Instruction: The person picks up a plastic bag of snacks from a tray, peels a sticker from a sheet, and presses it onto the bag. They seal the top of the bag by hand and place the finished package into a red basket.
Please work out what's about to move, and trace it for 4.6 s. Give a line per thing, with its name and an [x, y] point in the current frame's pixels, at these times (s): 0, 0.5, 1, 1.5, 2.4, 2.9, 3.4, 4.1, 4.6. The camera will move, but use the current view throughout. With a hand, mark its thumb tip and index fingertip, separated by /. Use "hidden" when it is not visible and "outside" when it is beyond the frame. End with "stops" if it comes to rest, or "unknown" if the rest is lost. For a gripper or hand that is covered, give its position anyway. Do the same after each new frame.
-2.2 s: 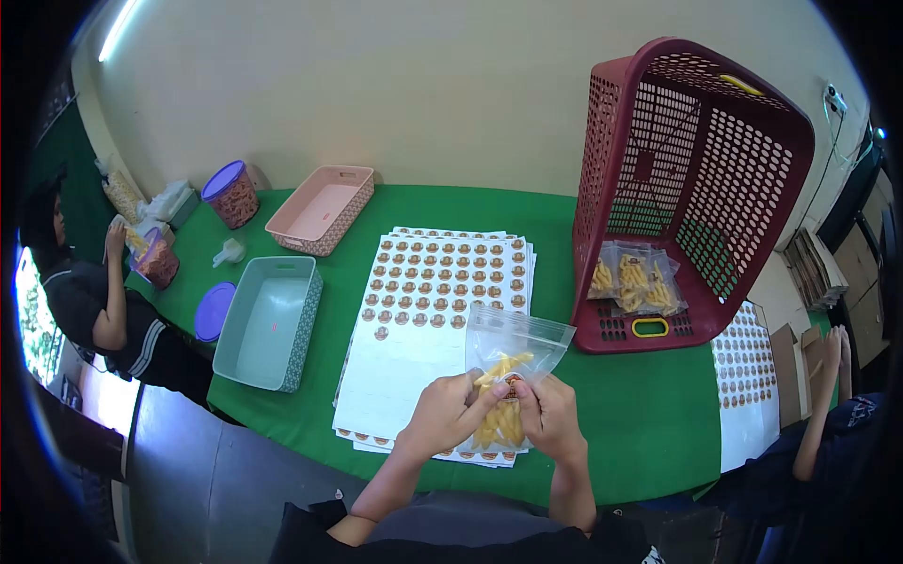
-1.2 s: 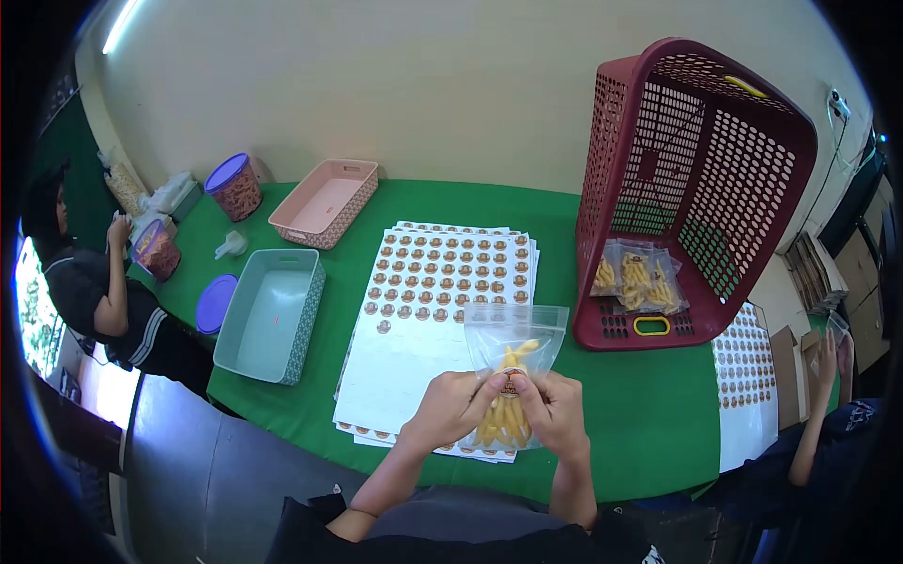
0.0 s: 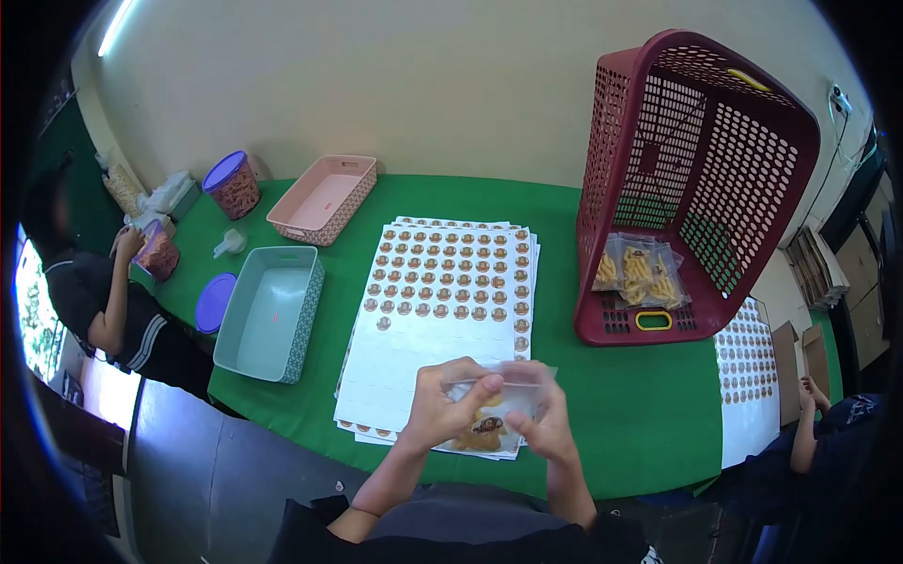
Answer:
clear zip bag of yellow snack sticks: [490, 410] [506, 404] [528, 356] [509, 400] [515, 372] [510, 391] [620, 315] [638, 267] [636, 279]
left hand: [496, 383]/[496, 381] [498, 380]/[504, 369] [505, 412]/[499, 342] [508, 391]/[515, 390] [530, 420]/[514, 372] [506, 398]/[504, 367] [458, 375]/[448, 349] [405, 435]/[398, 416] [394, 418]/[381, 399]
right hand: [506, 397]/[504, 382] [521, 384]/[519, 375] [567, 365]/[558, 345] [537, 393]/[526, 367] [557, 378]/[527, 384] [524, 393]/[543, 379] [616, 340]/[627, 318] [617, 261]/[637, 244] [537, 401]/[551, 378]

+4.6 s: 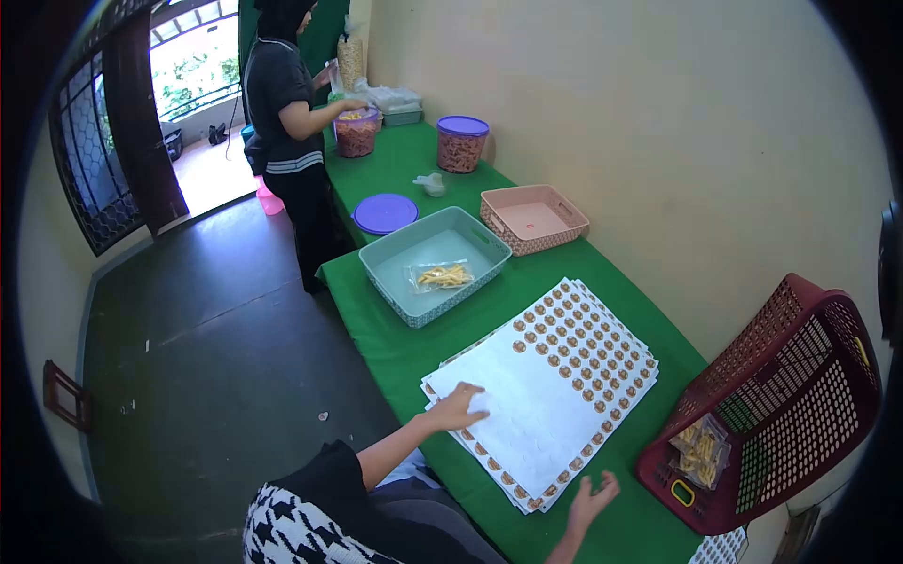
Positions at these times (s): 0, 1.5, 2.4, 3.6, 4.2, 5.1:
clear zip bag of yellow snack sticks: [439, 276] [444, 279] [460, 240] [595, 337] [650, 427] [661, 431]
round brown logo sticker: [519, 347] [519, 347] [537, 345] [594, 371] [649, 453] [651, 443]
left hand: [485, 418]/[483, 396] [454, 283]/[460, 250] [433, 221]/[445, 195] [535, 372]/[560, 331] [590, 482]/[620, 422] [608, 478]/[632, 426]
right hand: [584, 483]/[606, 475] [495, 358]/[514, 348] [494, 353]/[535, 337] [575, 374]/[589, 368] [631, 464]/[644, 463] [676, 471]/[691, 443]

